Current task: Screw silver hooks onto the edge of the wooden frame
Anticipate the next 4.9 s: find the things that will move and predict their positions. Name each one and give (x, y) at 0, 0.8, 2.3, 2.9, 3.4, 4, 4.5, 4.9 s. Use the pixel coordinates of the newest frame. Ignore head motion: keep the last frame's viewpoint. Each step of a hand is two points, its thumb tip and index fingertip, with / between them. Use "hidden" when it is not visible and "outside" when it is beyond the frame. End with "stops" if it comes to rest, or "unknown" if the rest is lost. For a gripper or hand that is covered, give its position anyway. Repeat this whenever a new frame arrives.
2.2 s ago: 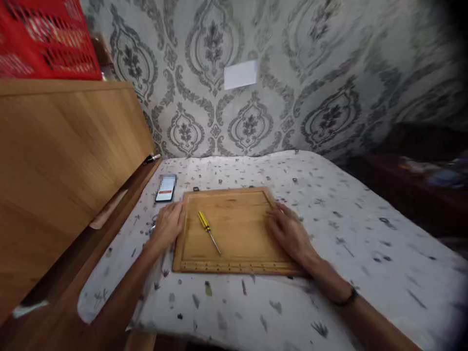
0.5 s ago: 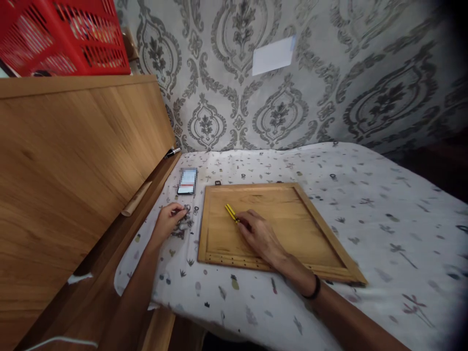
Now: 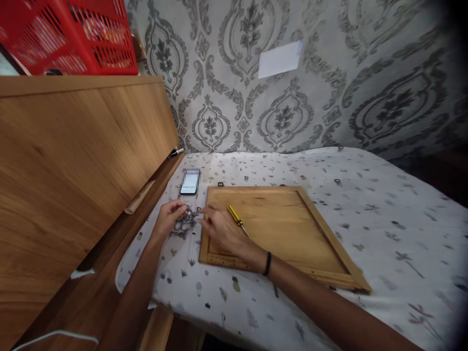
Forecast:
silver hook: hidden (191, 214) hidden (203, 214) (212, 218) (226, 226) (227, 239) (225, 247)
silver hook: hidden (186, 212) (192, 214) (171, 206) hidden hidden hidden hidden
left hand: (189, 206)/(187, 210) (191, 208)/(188, 213) (197, 221)/(197, 210) (169, 203)/(173, 200) (174, 203)/(178, 201) (208, 229)/(212, 223) (216, 242)/(219, 242) (213, 244)/(217, 247)
right hand: (200, 221)/(197, 218) (189, 217)/(193, 216) unknown

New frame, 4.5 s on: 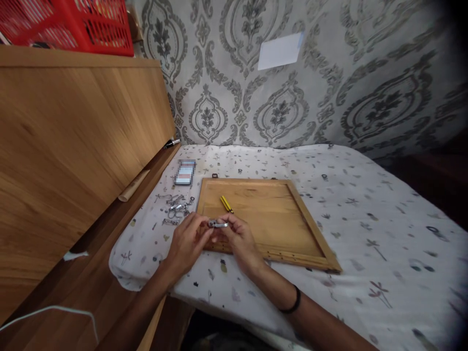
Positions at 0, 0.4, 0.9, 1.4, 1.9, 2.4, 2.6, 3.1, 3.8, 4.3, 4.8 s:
wooden frame board: (257, 218) (257, 218) (257, 218) (257, 218) (257, 218) (257, 218) (257, 218) (257, 218) (252, 216) (256, 216) (262, 207)
silver hook: (218, 224) (215, 231) (207, 243) (211, 242) (212, 241) (213, 241) (214, 241) (208, 238) (307, 205) (317, 213) (321, 207)
left hand: (208, 227)/(210, 227) (204, 229)/(208, 232) (201, 235)/(208, 237) (202, 233)/(206, 239) (176, 208)/(178, 211) (178, 203)/(180, 203) (176, 196)/(180, 196) (173, 204)/(178, 201) (197, 224)/(198, 220) (199, 210)/(200, 210) (207, 202)/(207, 201)
right hand: (213, 219)/(216, 225) (209, 231)/(211, 227) (202, 249)/(201, 257) (206, 245)/(209, 262) (209, 241)/(209, 259) (210, 242)/(209, 259) (211, 242)/(210, 259) (210, 244)/(207, 259) (301, 213)/(301, 217) (310, 219)/(318, 228) (316, 212)/(321, 220)

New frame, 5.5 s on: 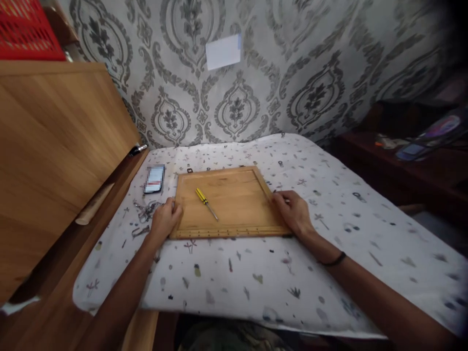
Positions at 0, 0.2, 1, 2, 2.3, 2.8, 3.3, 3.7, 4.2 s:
silver hook: hidden hidden hidden (261, 202) (261, 202) (245, 206) (191, 236) (257, 189) (260, 201)
left hand: (178, 207)/(176, 206) (177, 205)/(176, 204) (178, 213)/(176, 207) (170, 212)/(173, 210) (171, 211)/(172, 210) (172, 215)/(175, 215) (185, 243)/(189, 244) (170, 220)/(170, 217) (172, 218)/(173, 216)
right hand: (274, 197)/(273, 202) (271, 197)/(273, 203) (264, 201)/(265, 206) (263, 206)/(262, 213) (262, 209)/(260, 214) (246, 214)/(247, 218) (196, 235)/(195, 244) (254, 196)/(256, 203) (263, 203)/(259, 209)

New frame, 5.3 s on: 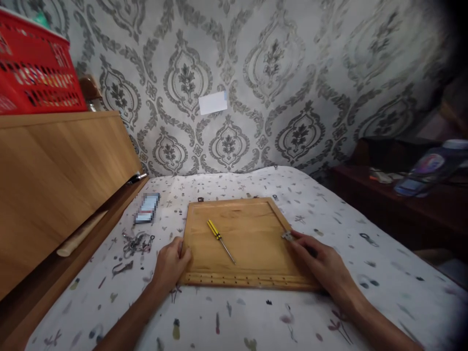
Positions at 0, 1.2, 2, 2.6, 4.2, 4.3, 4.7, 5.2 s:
silver hook: (287, 236) (221, 263) (191, 284) (191, 282) (194, 287) stops
left hand: (185, 248)/(184, 248) (200, 275)/(207, 276) (188, 270)/(187, 275) (187, 241)/(187, 232) unknown
right hand: (288, 241)/(289, 248) (218, 259)/(220, 264) (178, 291)/(184, 301) (187, 292)/(189, 301) unknown

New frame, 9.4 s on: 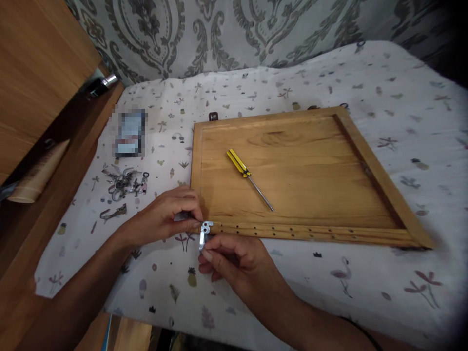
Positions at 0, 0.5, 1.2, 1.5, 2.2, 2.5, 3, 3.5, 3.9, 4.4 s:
yellow-handled screwdriver: (247, 175) (247, 175) (247, 175) (247, 175) (263, 193) (248, 205) (237, 208) (234, 208) (232, 209) (230, 209)
right hand: (204, 251)/(202, 267) (221, 233)/(214, 246) (225, 238)/(211, 229) (243, 188)/(239, 180) (236, 194)/(252, 190) (227, 208)/(236, 202) (218, 212)/(226, 213) (215, 213)/(223, 214) (210, 214)/(224, 212) (209, 216)/(221, 212)

